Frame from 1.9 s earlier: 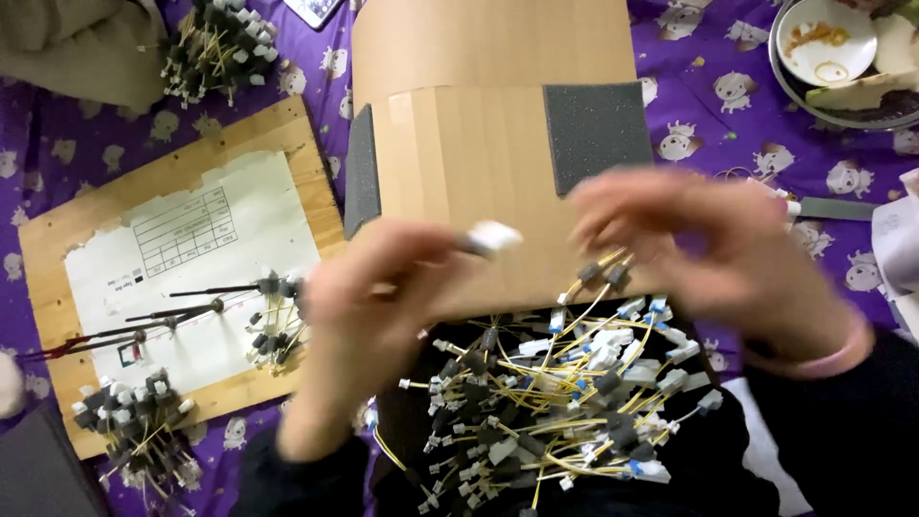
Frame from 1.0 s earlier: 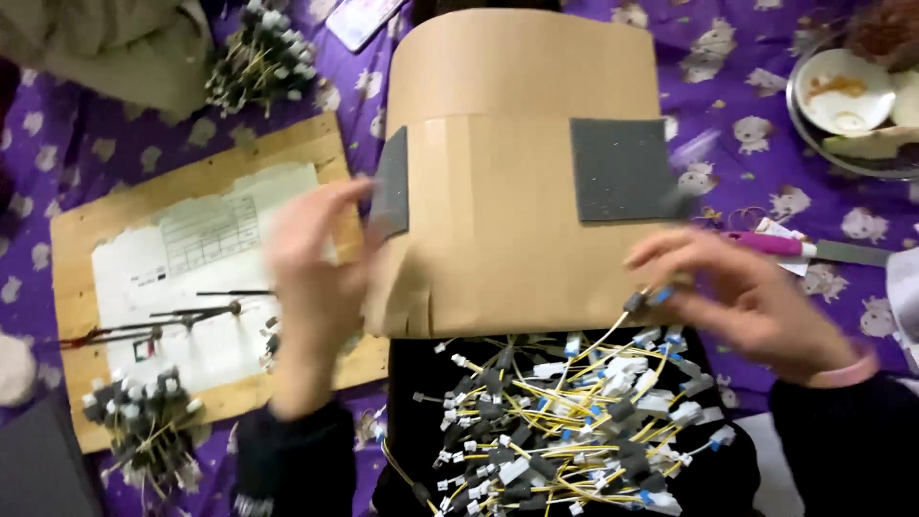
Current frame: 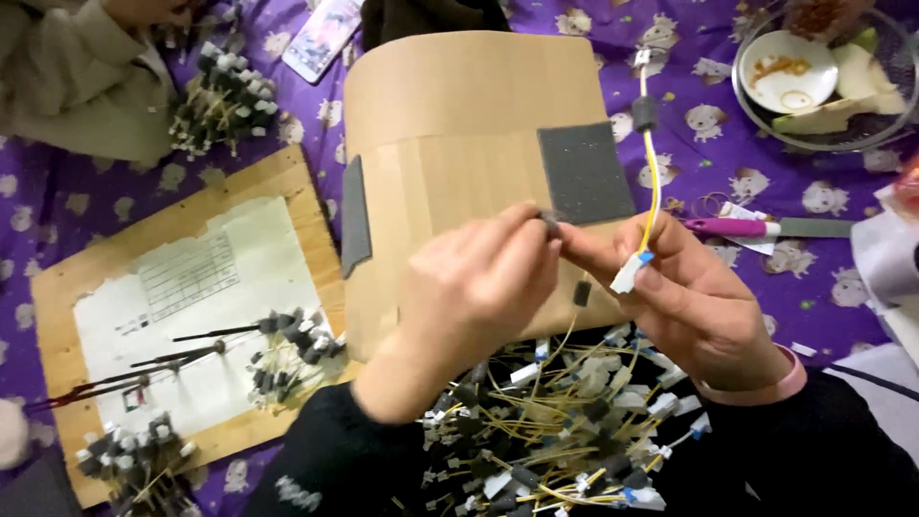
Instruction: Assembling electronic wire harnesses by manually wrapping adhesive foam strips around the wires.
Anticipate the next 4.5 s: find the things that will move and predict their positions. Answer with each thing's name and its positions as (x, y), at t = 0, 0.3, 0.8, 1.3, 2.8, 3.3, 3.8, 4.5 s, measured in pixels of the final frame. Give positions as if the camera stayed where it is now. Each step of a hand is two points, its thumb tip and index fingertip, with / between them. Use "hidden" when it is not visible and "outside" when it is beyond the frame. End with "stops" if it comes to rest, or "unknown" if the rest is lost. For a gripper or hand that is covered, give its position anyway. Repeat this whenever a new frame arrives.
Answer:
yellow wire harness with white and blue connectors: (653, 172) (626, 185) (510, 215) (512, 223) (510, 235) (506, 238) stops
gray adhesive foam strip: (549, 225) (537, 282) (552, 264) (573, 273) (559, 268) stops
left hand: (543, 230)/(536, 223) (531, 291)/(526, 275) (548, 290)/(555, 265) (573, 310)/(552, 220) (557, 296)/(515, 206) (552, 293)/(512, 210) (549, 293)/(510, 214) (554, 298)/(511, 221)
right hand: (635, 284)/(615, 261) (633, 297)/(605, 273) (616, 263)/(611, 256) (611, 287)/(616, 274) (593, 288)/(604, 275) (583, 296)/(596, 280) stops

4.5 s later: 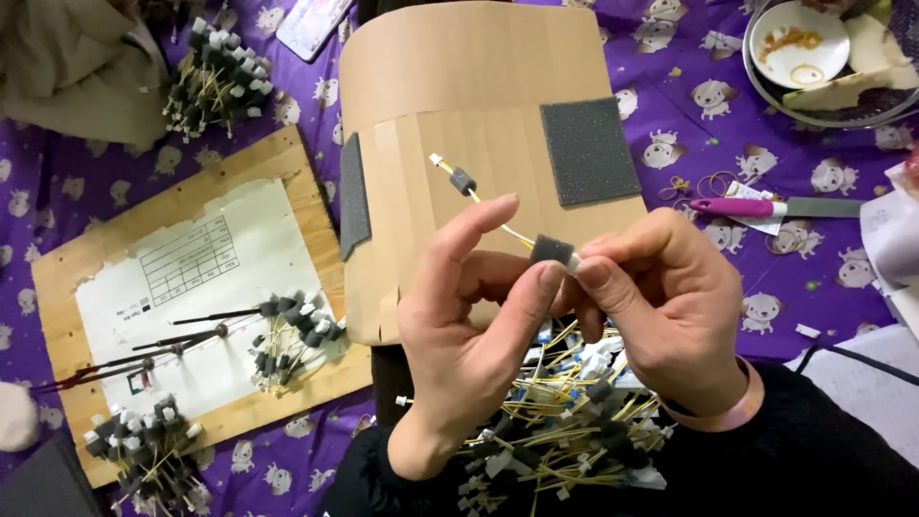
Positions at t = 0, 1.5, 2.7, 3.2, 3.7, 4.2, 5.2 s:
yellow wire harness with white and blue connectors: (504, 227) (484, 242) (480, 291) (495, 298) (489, 304) (492, 306) (495, 311)
gray adhesive foam strip: (551, 253) (535, 265) (531, 269) (529, 277) (519, 277) (530, 284) (539, 294)
left hand: (553, 282)/(507, 202) (501, 277)/(471, 216) (544, 307)/(545, 261) (557, 312)/(563, 277) (539, 322)/(552, 303) (542, 331)/(554, 279) (544, 326)/(547, 269)
right hand: (588, 278)/(600, 264) (580, 306)/(588, 277) (583, 294)/(585, 271) (580, 314)/(589, 264) (577, 321)/(576, 281) (572, 314)/(570, 284) (575, 312)/(574, 280)

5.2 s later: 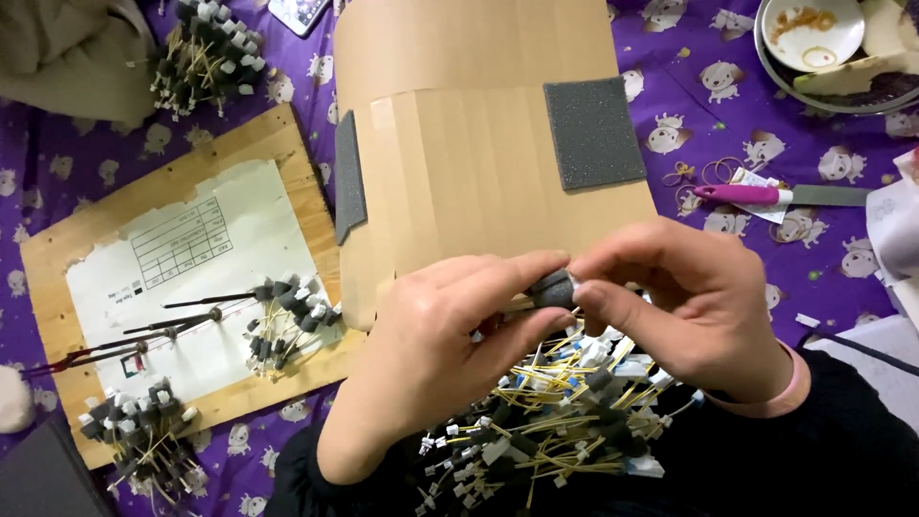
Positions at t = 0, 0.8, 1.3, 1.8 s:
yellow wire harness with white and blue connectors: (505, 306) (247, 304) (250, 329) hidden
gray adhesive foam strip: (551, 289) (254, 281) (254, 302) hidden
yellow wire harness with white and blue connectors: hidden (587, 296) (582, 295) (569, 270)
left hand: (553, 321)/(558, 263) (258, 297)/(243, 284) (407, 301)/(413, 289) (582, 286)/(522, 318)
right hand: (584, 307)/(585, 275) (625, 270)/(597, 238) (614, 298)/(603, 284) (616, 357)/(578, 249)

